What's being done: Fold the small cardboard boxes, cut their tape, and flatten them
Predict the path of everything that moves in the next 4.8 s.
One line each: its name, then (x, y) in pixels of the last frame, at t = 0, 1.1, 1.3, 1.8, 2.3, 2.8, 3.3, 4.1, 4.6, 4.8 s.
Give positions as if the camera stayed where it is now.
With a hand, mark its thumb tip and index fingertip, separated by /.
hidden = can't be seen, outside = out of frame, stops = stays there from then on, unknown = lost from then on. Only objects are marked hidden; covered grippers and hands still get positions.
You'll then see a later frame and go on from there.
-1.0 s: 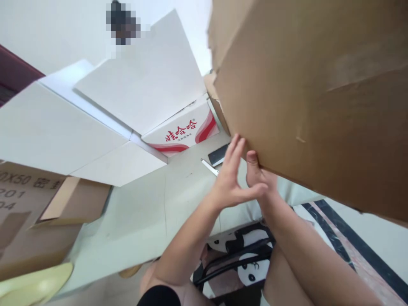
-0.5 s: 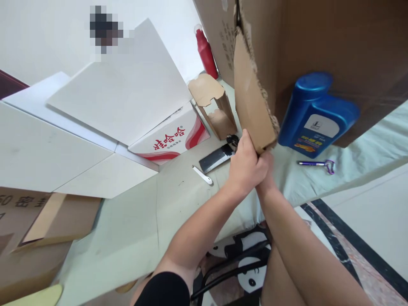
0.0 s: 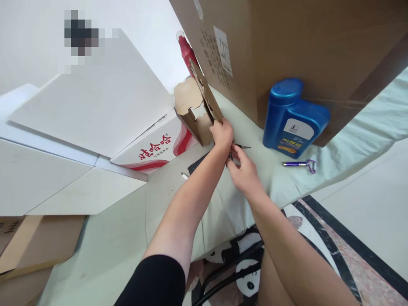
flattened small brown cardboard box: (208, 95) (231, 104) stops
small taped brown cardboard box: (45, 244) (45, 244) (45, 244) (45, 244) (45, 244) (45, 244) (51, 249) (55, 247) (128, 227) (140, 236)
left hand: (222, 119)/(226, 121) (218, 141)/(216, 147) (202, 181)/(188, 189) (157, 224)/(151, 234) (93, 265)/(108, 256) (54, 301)/(77, 288) outside/(75, 294) outside/(62, 303) outside outside/(62, 295)
right hand: (228, 160)/(227, 145) (221, 163)/(219, 158) (224, 164)/(223, 160) (201, 197)/(201, 193) (190, 221)/(193, 216) (136, 232)/(141, 229) (45, 267)/(43, 267) (59, 267)/(54, 267) (138, 233)/(134, 242) (149, 238)/(147, 248)

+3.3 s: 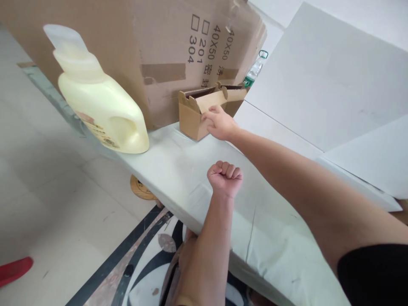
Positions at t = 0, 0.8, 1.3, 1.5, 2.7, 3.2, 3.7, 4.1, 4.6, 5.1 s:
small taped brown cardboard box: (199, 112) (206, 117) (277, 192) (314, 229) (337, 245) (333, 238) (338, 241) (333, 241) (335, 238) (327, 233)
left hand: (222, 171)/(219, 176) (235, 178)/(227, 178) (270, 201)/(244, 188) (296, 189)/(260, 187) (343, 209)/(319, 210) (327, 205)/(328, 206) (335, 226)/(349, 225) (340, 229)/(339, 220) (351, 246)/(338, 223) (355, 235)/(338, 220)
right hand: (210, 127)/(202, 121) (216, 141)/(208, 132) (322, 229)/(314, 229) (366, 265)/(362, 270) outside outside outside outside (407, 282)/outside (381, 268)/(363, 255)

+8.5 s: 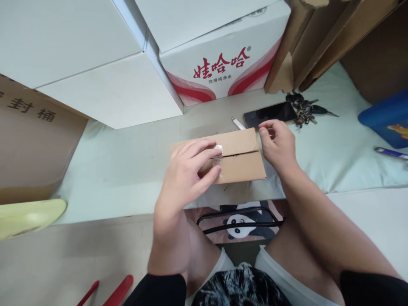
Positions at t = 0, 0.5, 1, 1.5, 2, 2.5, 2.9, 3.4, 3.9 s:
white utility knife: (239, 125) (239, 125) (309, 114) (246, 156) (255, 164) (252, 169) (255, 173) (253, 174) (257, 172)
left hand: (218, 164)/(223, 154) (218, 166)/(219, 154) (218, 160)/(212, 144) (222, 163)/(213, 144) (221, 163)/(213, 144) (219, 163)/(213, 145) (220, 164)/(220, 147) (219, 163)/(221, 150) (221, 167)/(220, 150)
right hand: (261, 129)/(255, 130) (252, 139)/(249, 136) (326, 104)/(335, 121) (269, 139)/(250, 147) (243, 161)/(245, 162) (240, 168)/(242, 169) (241, 172)/(236, 172) (238, 173)/(233, 172) (242, 173)/(236, 172)

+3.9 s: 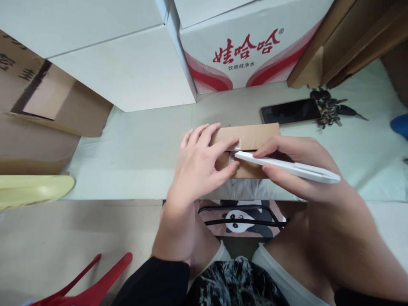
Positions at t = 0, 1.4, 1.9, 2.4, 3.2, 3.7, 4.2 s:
small taped brown cardboard box: (237, 151) (237, 152) (234, 156) (234, 160) (231, 153) (233, 151) (235, 162)
white utility knife: (287, 167) (351, 145) hidden hidden (288, 172) (288, 172) hidden
left hand: (235, 160)/(236, 143) (235, 160)/(232, 140) (179, 134)/(182, 147) (178, 135)/(181, 149) (179, 134)/(183, 152) (174, 132)/(183, 129) (188, 144)/(197, 134)
right hand: (262, 168)/(256, 167) (356, 134)/(372, 135) unknown

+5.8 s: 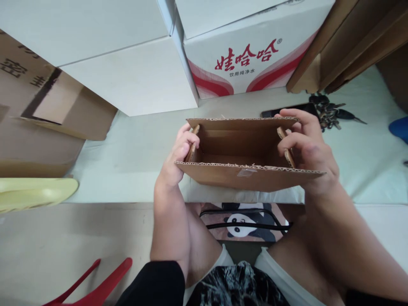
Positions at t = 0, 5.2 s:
small taped brown cardboard box: (244, 156) (219, 153)

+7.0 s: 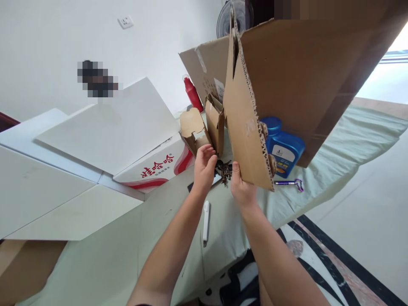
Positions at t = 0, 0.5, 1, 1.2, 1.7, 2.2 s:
flattened small brown cardboard box: (215, 122) (215, 122) (207, 112) (209, 119) (211, 129) (204, 130)
small taped brown cardboard box: (245, 119) (241, 121) (218, 128) (221, 131) (224, 133) (215, 135)
left hand: (215, 155)/(211, 147) (213, 133)/(215, 119) (213, 133)/(215, 128) (210, 133)/(210, 117) (189, 130)/(189, 134) unknown
right hand: (234, 163)/(231, 151) (228, 163)/(227, 153) (227, 162)/(224, 152) (229, 164)/(226, 151) (227, 163)/(225, 151) (219, 160)/(217, 147)

